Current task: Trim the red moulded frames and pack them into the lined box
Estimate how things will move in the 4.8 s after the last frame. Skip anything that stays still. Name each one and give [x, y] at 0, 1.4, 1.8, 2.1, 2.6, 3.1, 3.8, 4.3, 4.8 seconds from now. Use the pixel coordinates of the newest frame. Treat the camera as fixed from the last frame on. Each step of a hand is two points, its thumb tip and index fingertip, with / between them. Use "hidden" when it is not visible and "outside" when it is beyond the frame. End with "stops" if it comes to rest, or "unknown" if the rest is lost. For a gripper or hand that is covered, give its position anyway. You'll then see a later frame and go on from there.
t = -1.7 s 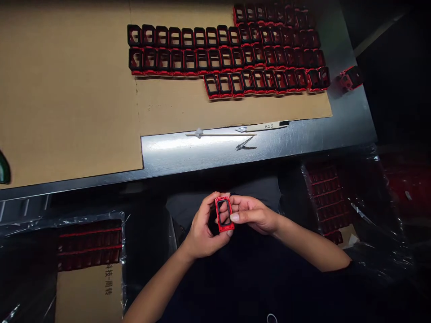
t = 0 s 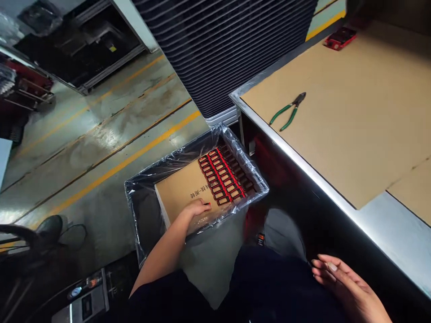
right hand: [329, 262]/[318, 257] [351, 263]/[330, 258] unknown

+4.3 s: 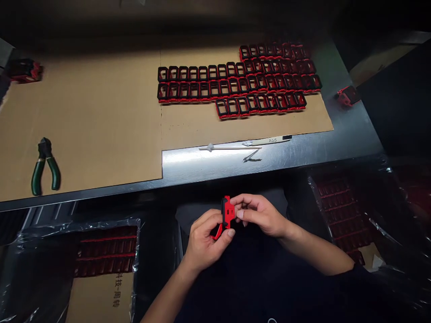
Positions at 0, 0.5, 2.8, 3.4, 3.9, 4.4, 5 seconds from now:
red and black moulded frame: [228, 212] [231, 213] [243, 189] [231, 205] [232, 212] [233, 216] [238, 216]
left hand: [233, 228]/[235, 222] [234, 227]/[237, 220] [226, 210]/[219, 182] [242, 220]/[227, 190] [235, 222]/[228, 193] [234, 224]/[223, 195] [242, 231]/[214, 194]
right hand: [235, 216]/[227, 209] [233, 218]/[233, 213] [253, 205]/[249, 203] [238, 212]/[233, 213] [246, 211]/[237, 210] [237, 212]/[234, 212] [243, 208]/[235, 214]

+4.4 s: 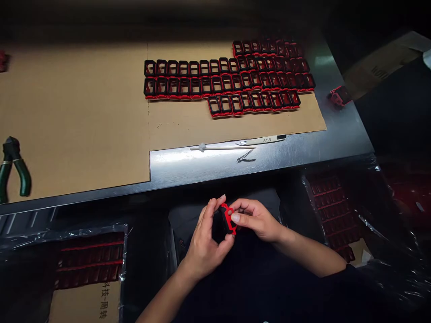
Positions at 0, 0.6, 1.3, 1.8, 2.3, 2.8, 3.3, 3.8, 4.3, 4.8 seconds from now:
red and black moulded frame: [227, 219] [231, 221] [220, 218] [222, 220] [201, 226] [206, 225] [209, 227] [224, 232] [224, 230] [226, 229]
small metal nail clipper: [246, 158] [246, 158] [246, 158] [246, 158] [245, 159] [249, 161] [251, 203] [242, 232] stops
left hand: [227, 229]/[215, 199] [236, 237]/[205, 199] [228, 227]/[197, 195] [215, 230]/[222, 204] [175, 236]/[214, 207] [183, 238]/[216, 207] [198, 246]/[211, 206] [234, 253]/[217, 213] [234, 252]/[218, 212] [236, 250]/[220, 213]
right hand: [231, 217]/[227, 216] [237, 212]/[228, 219] [223, 211]/[218, 207] [223, 228]/[221, 233] [244, 169]/[243, 158] [246, 168]/[251, 158] [250, 205]/[248, 197] [239, 244]/[238, 242] [239, 246]/[238, 243] [242, 243]/[239, 241]

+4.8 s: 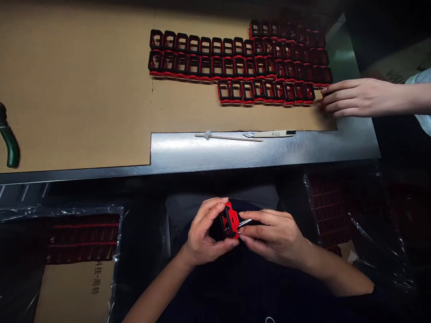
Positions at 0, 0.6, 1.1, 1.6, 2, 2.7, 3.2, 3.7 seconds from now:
red and black moulded frame: [229, 220] [229, 221] [228, 224] [201, 219] [209, 224] [220, 228] [221, 225] [221, 223]
small metal nail clipper: [245, 223] [245, 226] [244, 232] [247, 151] [249, 145] stops
left hand: [237, 242]/[225, 204] [237, 246]/[225, 204] [235, 249]/[223, 207] [196, 243]/[193, 196] [213, 249]/[201, 203] [228, 248]/[212, 207] [227, 246]/[215, 208] [227, 244]/[213, 208]
right hand: [245, 236]/[242, 233] [245, 238]/[241, 236] [243, 241]/[239, 240] [249, 158]/[253, 151] [235, 206]/[232, 203] [231, 236]/[219, 228] [229, 239]/[224, 221] [228, 239]/[224, 219]

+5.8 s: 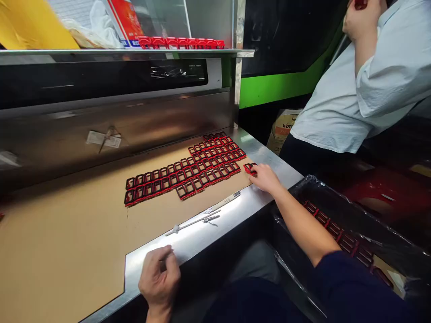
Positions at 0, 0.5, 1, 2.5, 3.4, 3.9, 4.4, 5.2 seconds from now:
red and black moulded frame: [253, 169] [204, 299] [204, 309] [206, 310] [207, 294] [204, 305] stops
red and black moulded frame: [249, 170] [204, 318] outside outside outside outside outside outside
left hand: [174, 255]/[173, 253] [194, 307]/[199, 294] outside/[209, 321] outside [207, 314]/[210, 300] outside/[207, 286] outside/[204, 287] [213, 322]/[188, 294]
right hand: [250, 179]/[250, 177] [202, 309]/[208, 304] [197, 306]/[194, 296] [210, 315]/[214, 310] [213, 307]/[213, 305] [214, 310]/[208, 317] [220, 296]/[211, 301] outside/[213, 310]

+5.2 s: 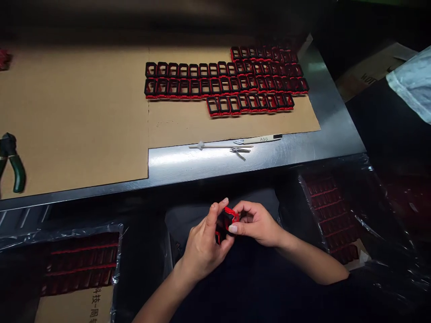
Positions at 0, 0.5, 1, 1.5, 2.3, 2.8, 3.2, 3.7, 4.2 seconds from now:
red and black moulded frame: [230, 219] [229, 223] [233, 218] [216, 216] [208, 230] [227, 237] stops
red and black moulded frame: [219, 236] [213, 240] [211, 236] [213, 242] [199, 264] [214, 249] stops
small metal nail clipper: [239, 153] [239, 153] [239, 153] [239, 153] [239, 158] [242, 237] [242, 237] [242, 239] [242, 243]
left hand: [227, 228]/[215, 202] [233, 238]/[208, 199] [228, 232]/[211, 199] [224, 232]/[214, 199] [203, 256]/[209, 205] [231, 251]/[225, 214] [232, 250]/[225, 213] [235, 251]/[226, 213] [238, 261]/[225, 214]
right hand: [228, 231]/[230, 221] [235, 219]/[225, 215] [238, 222]/[227, 208] [222, 227]/[214, 225] [240, 164]/[247, 157] [241, 250]/[237, 247] [239, 252]/[236, 248] [241, 253]/[237, 249] [243, 255]/[239, 252]

